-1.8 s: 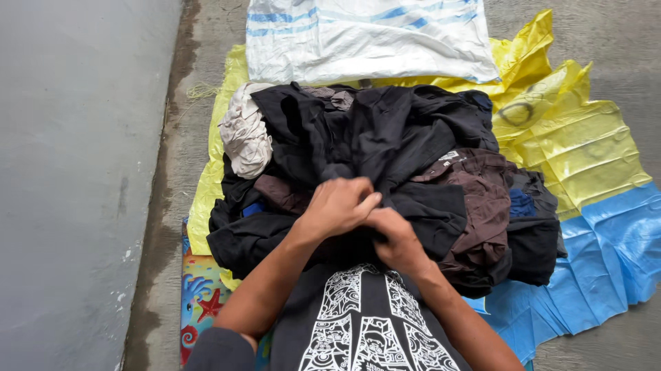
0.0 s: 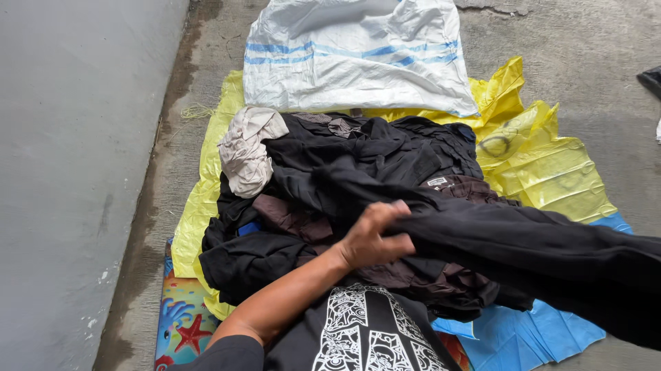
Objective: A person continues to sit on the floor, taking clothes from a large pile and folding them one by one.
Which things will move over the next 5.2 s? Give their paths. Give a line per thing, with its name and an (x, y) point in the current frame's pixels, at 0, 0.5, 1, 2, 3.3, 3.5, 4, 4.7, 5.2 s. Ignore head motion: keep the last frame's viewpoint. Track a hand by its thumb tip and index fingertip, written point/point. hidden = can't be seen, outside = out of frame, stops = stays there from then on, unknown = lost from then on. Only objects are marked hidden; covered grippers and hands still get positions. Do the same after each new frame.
black trousers: (485, 237) (548, 247) (461, 229) (375, 235) (370, 233) (376, 232) (402, 228) (366, 226) (410, 222)
left hand: (410, 243)/(405, 207) (484, 263)/(480, 256) (264, 243)/(228, 224) (244, 233)/(226, 230) (205, 234)/(194, 236) (217, 234)/(205, 224) (347, 244)/(344, 224) (290, 230)/(278, 236) (408, 270)/(420, 234)

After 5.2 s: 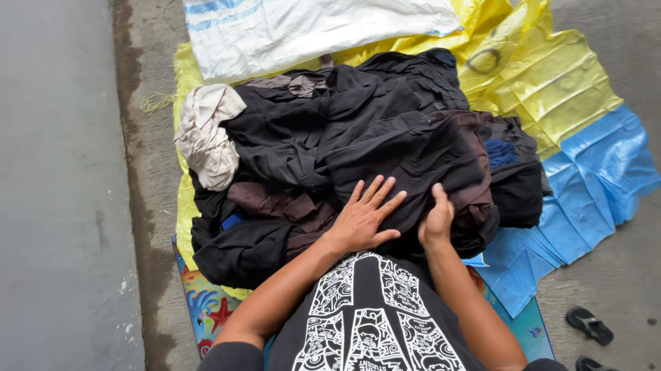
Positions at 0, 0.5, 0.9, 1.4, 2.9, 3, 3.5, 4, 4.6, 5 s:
black trousers: (403, 170) (395, 164) (400, 120) (373, 178) (527, 169) stops
black garment: (310, 139) (310, 139) (310, 139) (310, 139) (310, 139) (310, 139) (310, 139) (339, 153) (343, 180) (340, 180)
left hand: (399, 234)/(405, 193) (403, 227)/(399, 188) (332, 147)/(381, 134) (346, 196)/(315, 187) (496, 213)/(505, 185) (478, 220)/(481, 187) (388, 239)/(392, 207) (304, 194)/(307, 174) (313, 198)/(300, 188) (219, 149)/(217, 153)
right hand: (436, 183)/(430, 179) (438, 151)/(454, 154) (406, 161)/(429, 127) (347, 250)/(331, 223) (491, 190)/(501, 184) (477, 191)/(492, 182) (412, 189)/(447, 164) (419, 183)/(436, 153) (377, 209)/(384, 208) (371, 219)/(369, 202)

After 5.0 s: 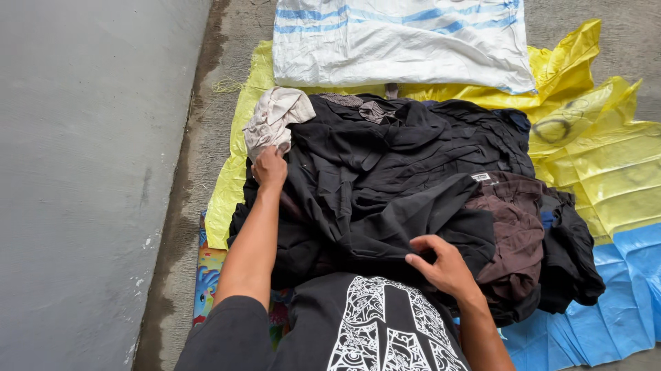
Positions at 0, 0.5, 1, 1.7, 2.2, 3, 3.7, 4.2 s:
cream trousers: (275, 122) (341, 193) (359, 194) (378, 218) (351, 51) (371, 169) (375, 187) (375, 182)
black garment: (387, 211) (426, 212) stops
left hand: (280, 149)/(277, 151) (402, 257)/(394, 243) (287, 183)/(282, 179) (301, 221)/(298, 216) (275, 71)/(252, 55) (322, 234)/(321, 224) (306, 271)/(317, 248) (320, 265)/(327, 247)
right hand: (408, 258)/(410, 241) (373, 214)/(376, 195) (474, 192)/(475, 192) (411, 172)/(414, 153) (424, 40)/(434, 41) (442, 241)/(432, 216) (461, 260)/(459, 235) (453, 255)/(458, 234)

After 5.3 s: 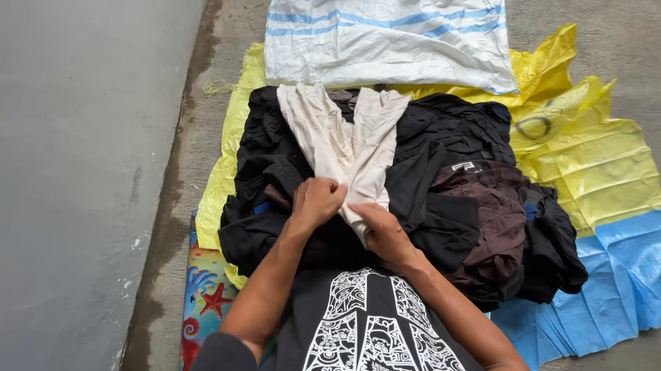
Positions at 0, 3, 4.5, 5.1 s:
cream trousers: (349, 155) (424, 230) (389, 219) (433, 217)
left hand: (348, 186)/(341, 198) (237, 202)/(235, 198) (237, 221)/(229, 205) (371, 231)/(373, 205)

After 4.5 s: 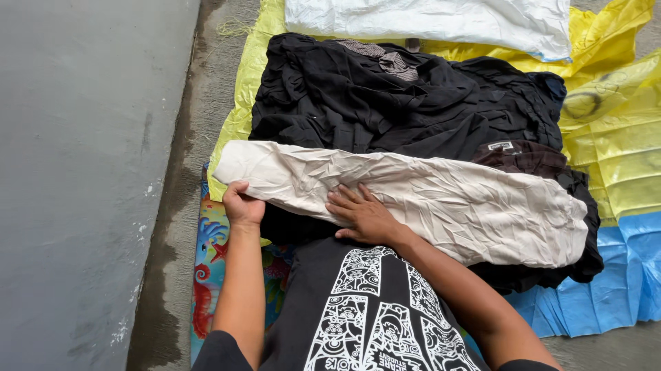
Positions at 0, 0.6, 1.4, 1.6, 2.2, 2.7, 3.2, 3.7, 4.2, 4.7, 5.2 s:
cream trousers: (408, 201) (455, 208) (422, 202) (390, 196) (395, 198) (390, 201) (411, 201) (331, 184) (331, 186) (365, 160) (416, 162)
left hand: (250, 186)/(243, 167) (390, 216)/(396, 188) (303, 179)/(296, 175) (269, 180)/(247, 161) (319, 196)/(310, 165) (382, 215)/(377, 176) (375, 206)/(375, 176) (290, 171)/(283, 171) (290, 163)/(261, 155) (293, 165)/(282, 145) (330, 171)/(338, 144)
right hand: (335, 235)/(326, 207) (420, 200)/(455, 180) (353, 218)/(359, 185) (336, 218)/(332, 184) (352, 197)/(355, 174) (501, 211)/(523, 207) (517, 229)/(522, 217) (324, 236)/(323, 212) (358, 182)/(377, 150) (422, 177)/(432, 129) (507, 179)/(500, 162)

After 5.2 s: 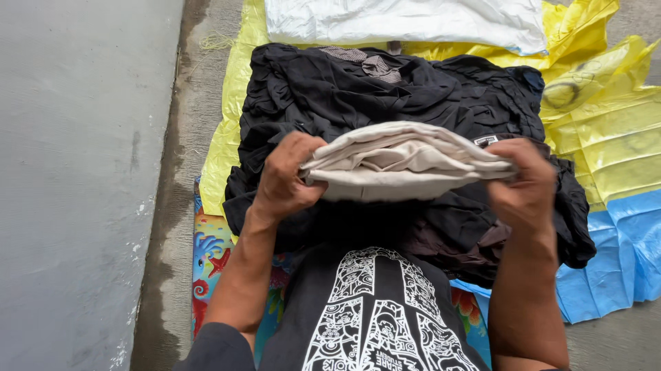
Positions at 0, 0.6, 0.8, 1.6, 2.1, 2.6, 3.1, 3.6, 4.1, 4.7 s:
cream trousers: (405, 162) (386, 185) (382, 184) (355, 183) (399, 191) (641, 224) (563, 225) stops
black garment: (411, 131) (411, 131) (411, 131) (411, 131) (411, 131) (411, 131) (411, 131) (411, 131) (408, 175) (394, 184)
left hand: (320, 177)/(326, 150) (350, 211)/(348, 202) (392, 196)/(392, 162) (339, 191)/(322, 191) (416, 205)/(414, 184) outside/(649, 151) (580, 208)/(580, 180) (404, 215)/(402, 176) (421, 226)/(416, 209) (337, 178)/(351, 168)
right hand: (492, 173)/(484, 157) (433, 216)/(429, 205) (389, 184)/(401, 155) (420, 192)/(438, 184) (492, 229)/(498, 210) outside (571, 223)/(588, 222) (428, 190)/(442, 175) (429, 189)/(452, 172) (468, 209)/(491, 200)

